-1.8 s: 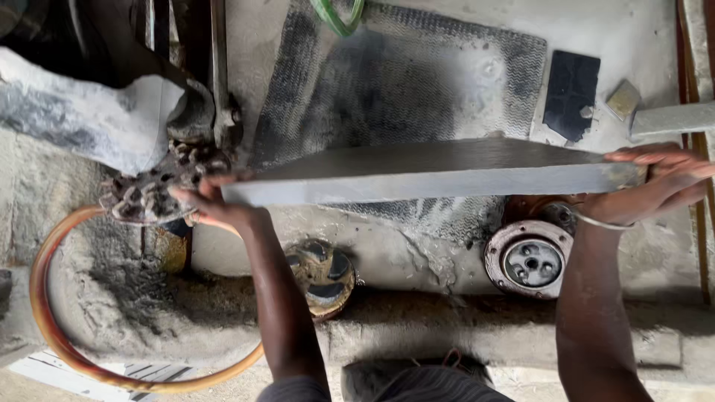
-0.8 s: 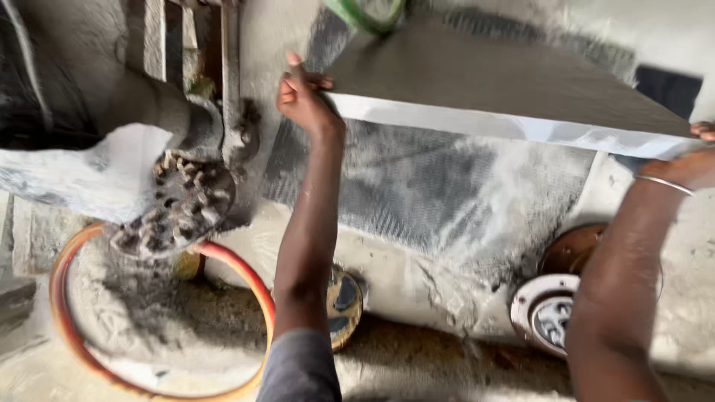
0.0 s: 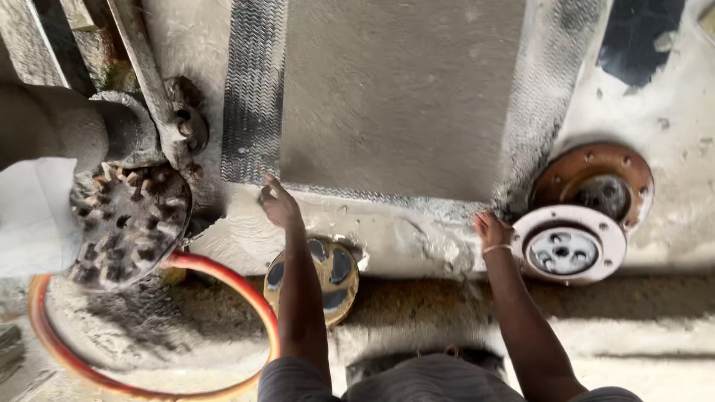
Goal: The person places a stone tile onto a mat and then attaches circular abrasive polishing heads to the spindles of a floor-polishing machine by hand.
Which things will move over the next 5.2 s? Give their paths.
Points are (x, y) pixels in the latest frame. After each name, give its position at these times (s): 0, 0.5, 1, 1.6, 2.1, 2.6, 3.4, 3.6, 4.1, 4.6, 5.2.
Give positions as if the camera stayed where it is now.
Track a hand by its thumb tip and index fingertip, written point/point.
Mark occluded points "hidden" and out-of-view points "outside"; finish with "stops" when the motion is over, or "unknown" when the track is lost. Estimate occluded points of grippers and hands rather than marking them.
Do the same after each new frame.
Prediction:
large rust-brown polishing disc: (595, 192) (595, 192) (595, 192) (569, 200) (610, 270) (568, 273) (292, 122) (192, 165) stops
brown studded abrasive disc with pale metal back: (565, 246) (612, 284) (564, 353) (474, 286) stops
polishing machine with orange ring handle: (128, 226) (128, 226) (128, 226) (128, 226) (128, 226) (128, 226) (128, 226) (128, 226) (106, 257) (114, 235) (121, 279)
left hand: (276, 178)/(271, 185) (371, 304)/(354, 294) (509, 384)/(501, 364) (459, 270)/(459, 265) (576, 271)/(593, 252) (532, 283)/(544, 271) (346, 102)/(296, 79) (364, 230)/(343, 209) (262, 366)/(257, 369) (251, 367)/(254, 377) outside
right hand: (512, 202)/(509, 200) (563, 184)/(576, 181) (544, 295)/(540, 287) (577, 131)/(581, 134) (660, 286)/(649, 292) (586, 260)/(579, 255) (483, 151)/(480, 136) (466, 216)/(455, 215) (298, 354)/(283, 340) (310, 362)/(317, 335) (443, 364)/(467, 346)

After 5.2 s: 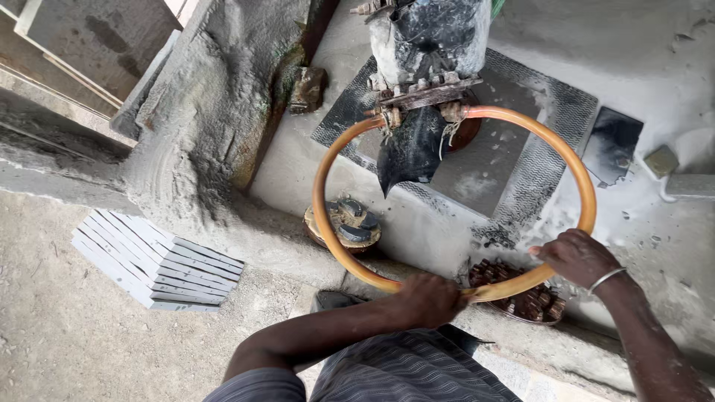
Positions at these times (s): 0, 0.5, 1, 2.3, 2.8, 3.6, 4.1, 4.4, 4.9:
polishing machine with orange ring handle: (425, 92) (486, 96) (483, 99) (472, 91) (468, 134) (465, 114) (495, 84) (488, 70) (469, 99)
left hand: (462, 301)/(438, 311) (493, 93)/(506, 64) outside unknown
right hand: (535, 257)/(544, 264) (583, 271)/(558, 267) (572, 286)/(536, 279) (404, 234)/(418, 243) (394, 269)/(407, 279) (465, 202)/(481, 193) (482, 155)/(490, 145) (490, 159)/(489, 158) (574, 208)/(582, 219)

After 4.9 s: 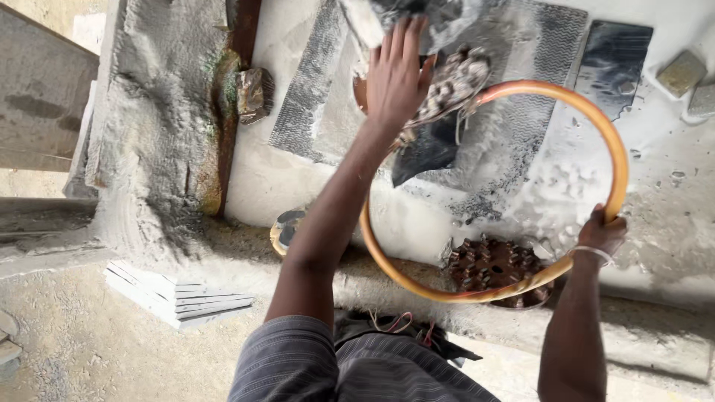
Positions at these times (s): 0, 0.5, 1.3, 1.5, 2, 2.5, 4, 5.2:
large rust-brown polishing disc: (366, 89) (356, 132) (345, 156) (351, 164) (388, 168) (409, 173) (351, 142) (349, 137)
polishing machine with orange ring handle: (445, 89) (454, 119) (435, 155) (430, 152) (462, 137) (488, 136) (409, 130) (408, 120)
left hand: (428, 61)/(411, 27) (381, 260)/(369, 254) (358, 289)/(352, 296) (364, 293)/(359, 296) (410, 287)/(402, 291) (422, 280)/(418, 281) (340, 241)/(307, 234) unknown
right hand: (599, 206)/(611, 217) (603, 247)/(622, 257) (582, 299)/(602, 308) (589, 285)/(611, 293) (642, 256)/(648, 261) (671, 241)/(678, 260) (554, 266)/(576, 270) (474, 340)/(492, 337)

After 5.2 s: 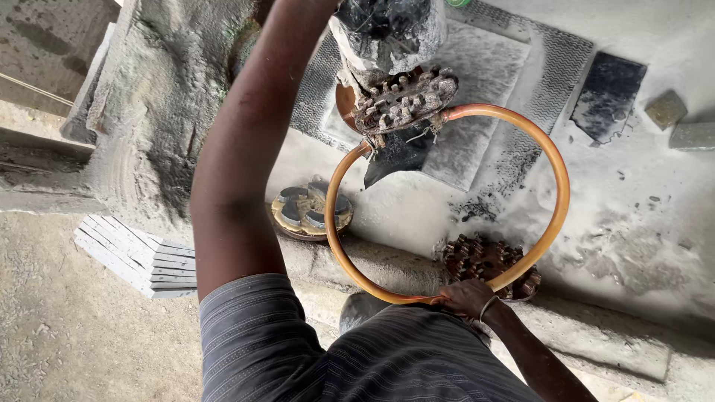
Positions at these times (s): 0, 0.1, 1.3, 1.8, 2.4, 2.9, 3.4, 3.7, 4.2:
large rust-brown polishing disc: (351, 103) (347, 104) (348, 88) (340, 116) (344, 106) (347, 96) (369, 115) (372, 121) (384, 123)
polishing machine with orange ring handle: (406, 100) (402, 102) (412, 86) (400, 120) (403, 91) (417, 94) (426, 110) (433, 117) (450, 128)
right hand: (437, 302)/(452, 303) (436, 301)/(450, 300) (430, 322)/(447, 326) (421, 339)/(446, 339) (419, 264)/(439, 277) (443, 257)/(456, 271) (473, 264)/(484, 278) (478, 273)/(491, 284) (582, 206)/(588, 217)

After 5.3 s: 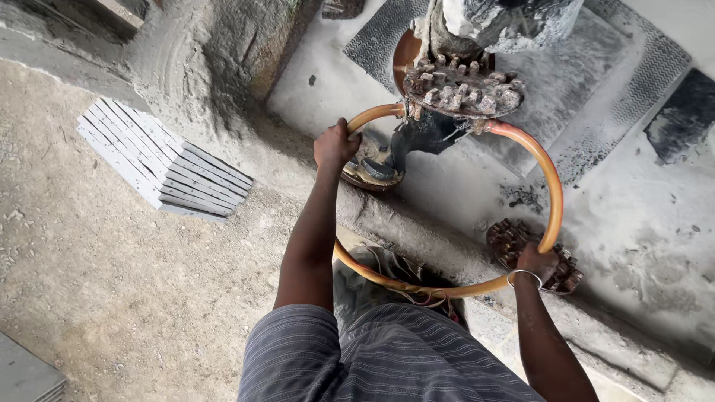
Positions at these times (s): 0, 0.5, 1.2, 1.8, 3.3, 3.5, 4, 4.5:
large rust-brown polishing disc: (410, 63) (404, 78) (445, 92) (481, 113) (479, 59) (484, 45) (488, 25) (503, 13)
polishing machine with orange ring handle: (463, 90) (454, 106) (511, 105) (556, 127) (527, 113) (530, 97) (540, 67) (563, 40)
left hand: (360, 137)/(345, 133) (362, 140)/(339, 141) (396, 167)/(393, 162) (436, 209)/(427, 206) (453, 137)/(450, 140) (455, 118)/(454, 127) (463, 88)/(463, 92) (487, 65)/(486, 67)
right hand: (535, 242)/(544, 253) (527, 246)/(541, 253) (606, 248)/(632, 256) (659, 268)/(678, 277) (634, 189)/(649, 183) (603, 126)/(619, 121) (615, 99)/(619, 103) (627, 87)/(639, 87)

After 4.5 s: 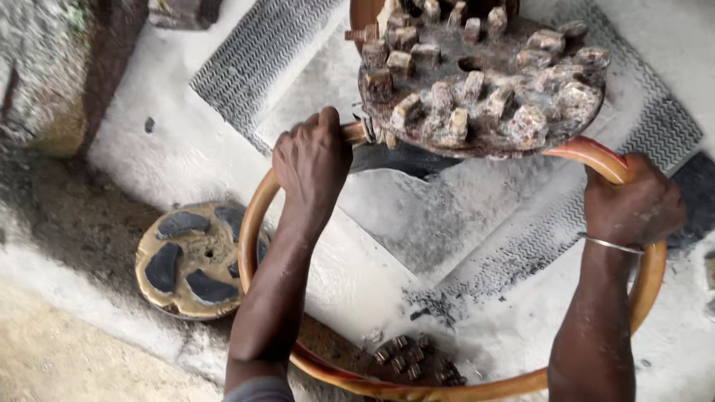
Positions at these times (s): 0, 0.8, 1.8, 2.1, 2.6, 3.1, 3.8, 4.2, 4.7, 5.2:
large rust-brown polishing disc: (369, 20) (327, 91) (320, 72) (317, 51) outside (341, 16) (288, 100) (275, 125) (284, 120) (312, 81)
polishing machine with orange ring handle: (483, 87) (433, 170) (427, 144) (428, 104) (469, 53) (452, 82) (385, 175) (368, 199) (373, 216) (396, 183)
left hand: (333, 132)/(328, 139) (308, 205)/(301, 216) (286, 175)/(278, 186) (296, 144)/(287, 150) (324, 89)/(325, 103) (325, 127)/(321, 132) (255, 213)/(256, 219) (247, 238)/(247, 240) (233, 241)/(235, 244) (247, 203)/(249, 211)
right hand: (592, 174)/(611, 182) (548, 241)/(559, 252) (529, 214)/(542, 223) (544, 186)/(547, 191) (585, 130)/(587, 130) (566, 159)/(578, 164) (491, 233)/(505, 255) (498, 320)/(506, 324) (495, 351)/(503, 382) (509, 315)/(526, 338)

